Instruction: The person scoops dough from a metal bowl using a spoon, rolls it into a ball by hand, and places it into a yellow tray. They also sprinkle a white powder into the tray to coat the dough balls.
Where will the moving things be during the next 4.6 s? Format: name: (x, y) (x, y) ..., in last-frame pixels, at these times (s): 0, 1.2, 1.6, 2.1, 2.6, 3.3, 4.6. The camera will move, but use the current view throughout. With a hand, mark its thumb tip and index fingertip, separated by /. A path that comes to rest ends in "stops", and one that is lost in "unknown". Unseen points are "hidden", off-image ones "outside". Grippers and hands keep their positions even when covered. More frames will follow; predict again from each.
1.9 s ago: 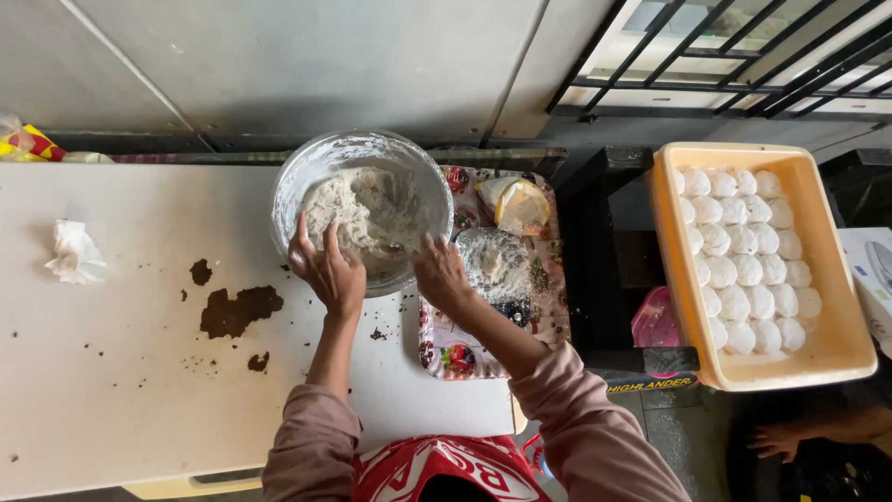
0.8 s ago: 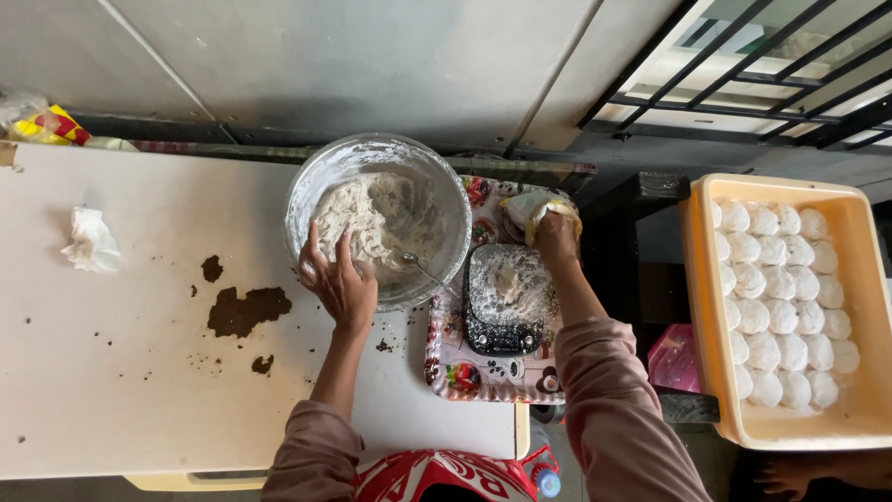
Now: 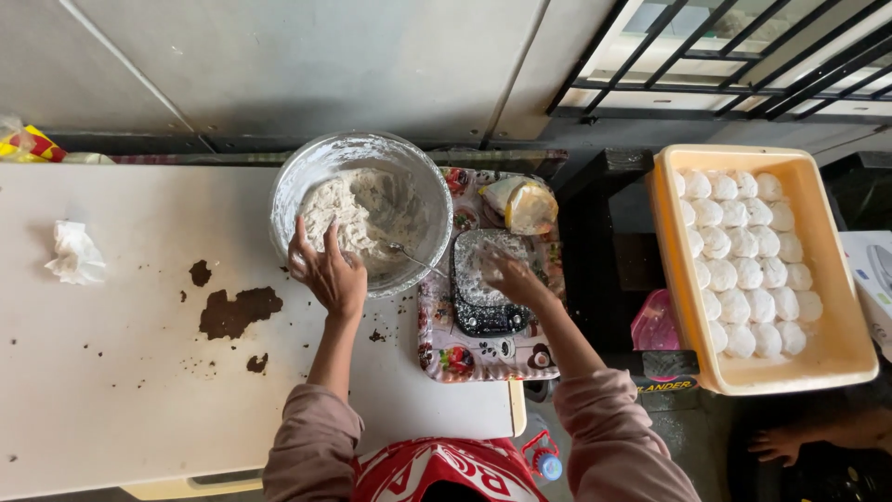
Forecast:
white dough ball: (488, 264) (490, 261) (487, 264) (491, 261) (496, 256) (515, 261) (511, 257)
right hand: (478, 282)/(476, 252) (474, 273)/(485, 245) (487, 278)/(484, 257) (483, 270)/(481, 251) (484, 264)/(493, 240) (533, 236)/(515, 250) (532, 237)/(511, 240)

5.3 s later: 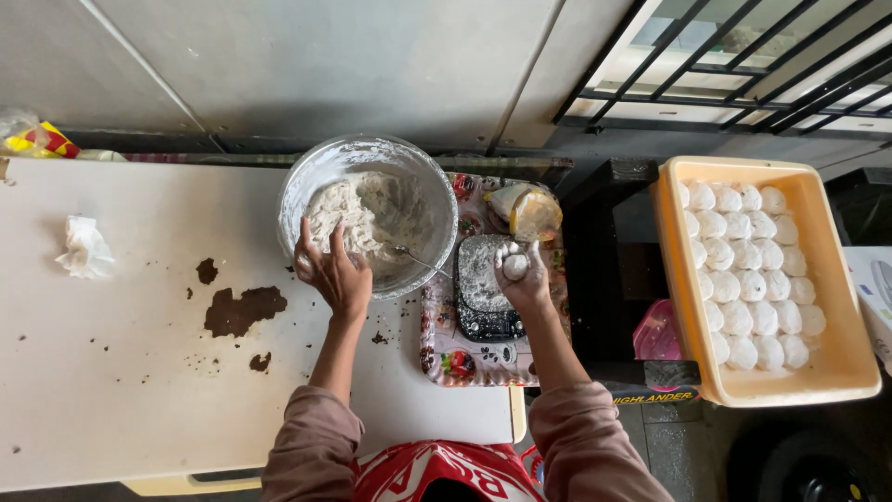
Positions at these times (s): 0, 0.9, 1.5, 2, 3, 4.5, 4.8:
white dough ball: (516, 265) (419, 263) (426, 259) (457, 250) (429, 256) (463, 292) (481, 275)
left hand: (353, 257)/(342, 230) (401, 222)/(432, 201) (407, 222)/(443, 207) (417, 221)/(433, 216) (384, 230)/(428, 215) (410, 229)/(446, 211) (446, 233)/(452, 228)
right hand: (535, 241)/(513, 243) (421, 302)/(419, 260) (428, 307)/(426, 269) (492, 220)/(459, 235) (425, 275)/(421, 219) (461, 299)/(455, 272) (516, 266)/(489, 261)

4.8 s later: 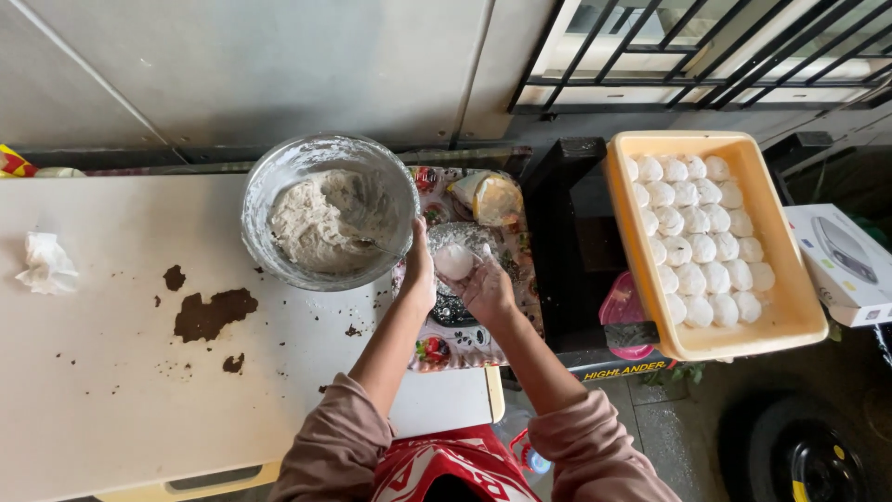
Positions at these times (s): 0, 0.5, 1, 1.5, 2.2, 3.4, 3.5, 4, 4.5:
white dough ball: (453, 261) (472, 266) (489, 254) (473, 258) (506, 264) (775, 296) (774, 297) (769, 304) hidden
left hand: (412, 219)/(420, 217) (440, 224)/(443, 221) (451, 225)/(481, 215) (457, 226)/(464, 208) (478, 215)/(494, 199) (510, 214)/(515, 196) (510, 214)/(515, 196) (508, 213)/(513, 196) (485, 212)/(488, 192)
right hand: (486, 250)/(462, 249) (483, 249)/(470, 250) (520, 246)/(504, 228) (485, 257)/(476, 248) (517, 253)/(510, 247) (783, 301)/(784, 288) (780, 296)/(784, 288) (788, 313)/(773, 306) (784, 300)/(783, 284)

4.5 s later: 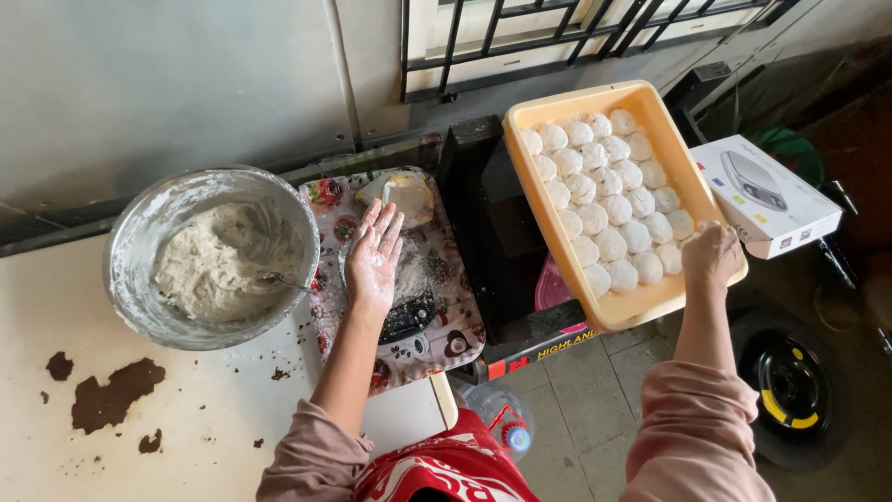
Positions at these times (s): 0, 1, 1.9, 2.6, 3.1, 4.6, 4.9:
yellow tray of dough balls: (623, 204) (626, 204) (626, 204) (629, 205) (637, 201) (279, 255) (154, 302)
left hand: (372, 226)/(378, 201) (534, 246)/(538, 232) (549, 237)/(548, 226) (552, 235)/(548, 238) (568, 223)/(567, 221) (130, 301)/(153, 306) outside/(20, 365)
right hand: (706, 241)/(703, 225) (706, 208)/(718, 191) (691, 195)/(710, 190) (697, 195)/(715, 192) (706, 195)/(724, 193) (426, 216)/(424, 209) (319, 263)/(317, 252)

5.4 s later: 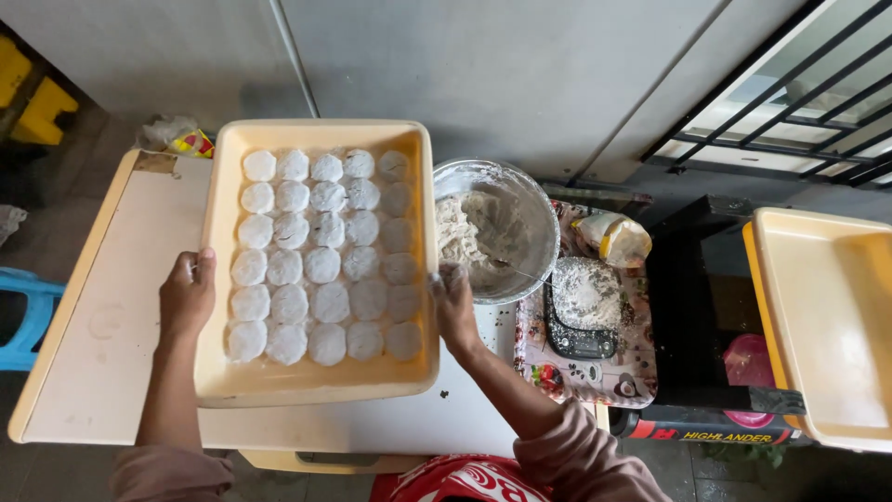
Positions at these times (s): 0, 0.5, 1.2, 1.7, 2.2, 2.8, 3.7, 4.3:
yellow tray of dough balls: (321, 261) (265, 275) (285, 283) (256, 281) stops
empty yellow tray: (833, 323) (833, 323) (833, 323) (833, 323) (833, 323) (840, 323) (855, 319) (855, 319)
left hand: (207, 250)/(205, 264) (153, 255)/(152, 271) (189, 250)/(181, 268) (376, 253)/(399, 255) (466, 242)/(463, 227) (523, 277)/(520, 257) (446, 265)/(453, 243) (453, 265)/(452, 241)
right hand: (434, 276)/(437, 269) (360, 296)/(368, 298) (369, 306)/(379, 305) (448, 319)/(435, 300) (703, 276)/(717, 259) (750, 319)/(751, 301) (555, 250)/(554, 239) (594, 251)/(603, 230)

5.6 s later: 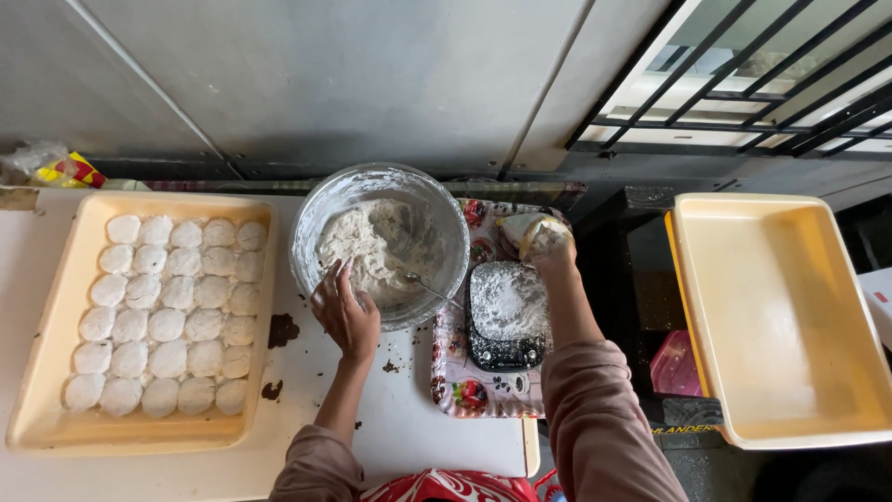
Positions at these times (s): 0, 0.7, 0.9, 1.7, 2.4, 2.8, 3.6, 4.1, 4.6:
right hand: (549, 221)/(539, 215) (723, 225)/(722, 231) (735, 251)/(733, 261) (736, 223)/(737, 221) (787, 226)/(787, 224) (818, 255)/(808, 244) (771, 282)/(763, 276) (728, 305)/(740, 288) (530, 247)/(532, 241)

